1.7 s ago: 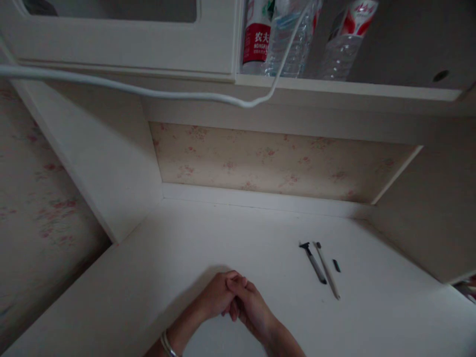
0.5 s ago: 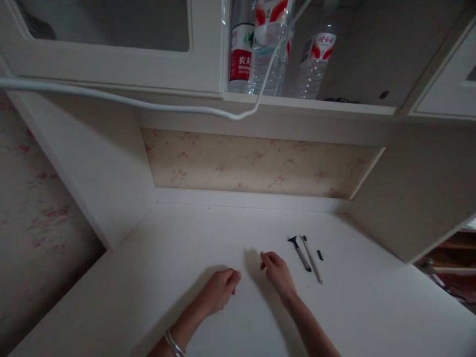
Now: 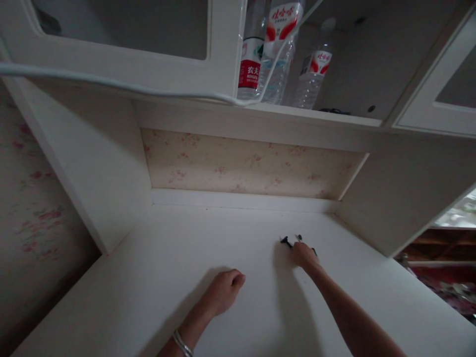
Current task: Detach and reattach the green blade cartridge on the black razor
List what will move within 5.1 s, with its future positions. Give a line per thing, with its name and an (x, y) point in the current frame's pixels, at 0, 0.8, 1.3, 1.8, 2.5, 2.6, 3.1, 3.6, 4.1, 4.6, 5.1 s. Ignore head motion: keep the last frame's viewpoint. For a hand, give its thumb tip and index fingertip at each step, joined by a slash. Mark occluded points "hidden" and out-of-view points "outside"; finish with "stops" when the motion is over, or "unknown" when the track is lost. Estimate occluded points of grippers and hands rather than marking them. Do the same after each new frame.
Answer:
black and silver razor handle: (293, 249) (232, 251) (195, 240) (180, 243) stops
green blade cartridge: (284, 239) (238, 231) (199, 221) (184, 227) stops
white toothbrush with dark bristles: (299, 239) (299, 239) (299, 239) (299, 253) (195, 248) (194, 247) (188, 240) (191, 243) (190, 242) (191, 241) (188, 245)
small green blade cartridge: (314, 251) (314, 251) (314, 251) (314, 251) (314, 251) (314, 251) (314, 251) (314, 251) (314, 249) (226, 234) (198, 235)
left hand: (244, 275)/(242, 289) (232, 265)/(235, 270) (192, 252)/(194, 254) (179, 254)/(179, 257) (177, 252)/(175, 248) (177, 252)/(177, 246) (189, 252)/(187, 255) (190, 254)/(188, 254) (189, 254)/(187, 254) (195, 251)/(195, 250) (227, 276)/(228, 280)
right hand: (289, 250)/(292, 248) (231, 246)/(233, 251) (283, 247)/(281, 247) (300, 256)/(302, 252) (199, 257)/(202, 253) unknown

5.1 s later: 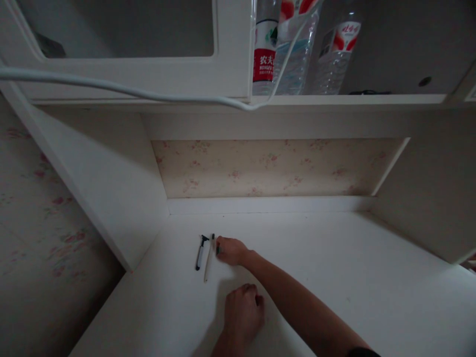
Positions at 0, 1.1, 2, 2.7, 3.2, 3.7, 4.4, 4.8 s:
left hand: (255, 295)/(257, 300) (268, 313)/(270, 315) stops
right hand: (220, 256)/(218, 246) (262, 312)/(275, 336) (260, 320)/(270, 333) stops

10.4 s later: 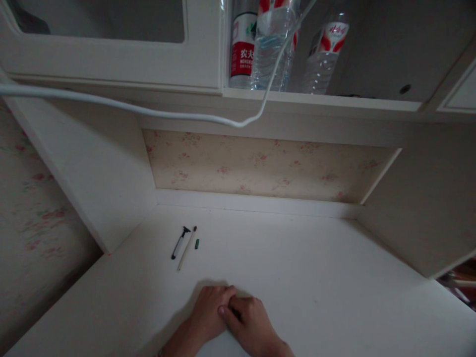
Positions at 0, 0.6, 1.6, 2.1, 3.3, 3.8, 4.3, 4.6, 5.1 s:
black and silver razor handle: (178, 244) (178, 244) (178, 244) (178, 244) (181, 240) (178, 241) (230, 259) (250, 280) (258, 286)
green blade cartridge: (187, 229) (187, 229) (187, 229) (187, 229) (187, 231) (182, 227) (233, 235) (256, 253) (258, 258)
left hand: (233, 307)/(232, 306) (233, 307)/(232, 306) (233, 308)/(233, 304) (233, 307)/(233, 305) (184, 241)/(182, 245) (179, 245)/(176, 250) (227, 260)/(232, 265) (247, 280)/(251, 295) (242, 279)/(244, 292)
right hand: (222, 308)/(227, 322) (223, 308)/(227, 323) (222, 309)/(226, 322) (223, 308)/(227, 323) (237, 286)/(237, 306) (235, 287)/(241, 310) (245, 275)/(241, 289) (258, 267)/(245, 271) (262, 268)/(251, 272)

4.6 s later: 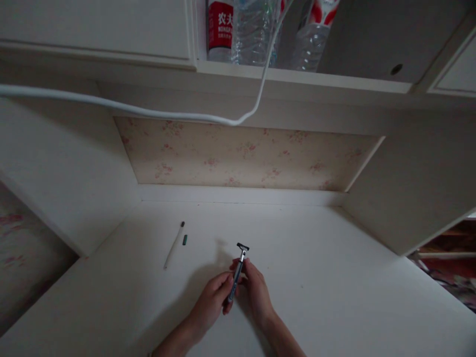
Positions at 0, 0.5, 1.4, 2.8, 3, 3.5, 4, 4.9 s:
black and silver razor handle: (237, 275) (246, 280) (237, 301) (243, 299) (245, 291) (243, 268) (236, 256) (234, 259)
green blade cartridge: (243, 247) (245, 252) (224, 272) (223, 265) (220, 262) (219, 274) (215, 274) (219, 274)
left hand: (234, 274)/(239, 288) (230, 273)/(232, 285) (221, 277)/(231, 266) (223, 272)/(229, 263) (220, 269)/(226, 260) (224, 280)/(219, 265) stops
right hand: (246, 260)/(233, 265) (250, 261)/(240, 265) (233, 275)/(226, 290) (235, 274)/(232, 291) (240, 267)/(234, 279) (239, 267)/(237, 257) (236, 254)/(233, 252) (233, 265)/(230, 269)

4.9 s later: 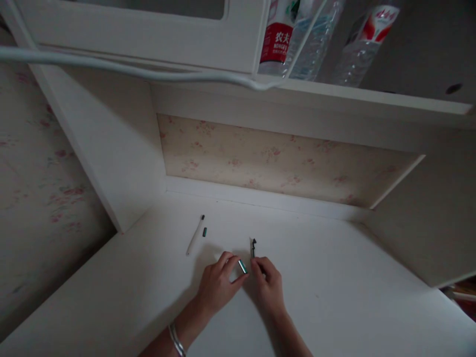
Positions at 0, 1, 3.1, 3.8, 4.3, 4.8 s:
green blade cartridge: (242, 267) (250, 276) (223, 244) (231, 248) stops
white toothbrush with dark bristles: (195, 235) (195, 235) hidden (240, 271) (235, 274) (234, 274)
left hand: (244, 275)/(242, 260) (243, 275)/(246, 271) (216, 248)/(220, 242) (223, 252)/(226, 248) (224, 254)/(228, 250) (225, 255)/(228, 252)
right hand: (253, 261)/(249, 264) (250, 270)/(249, 279) unknown

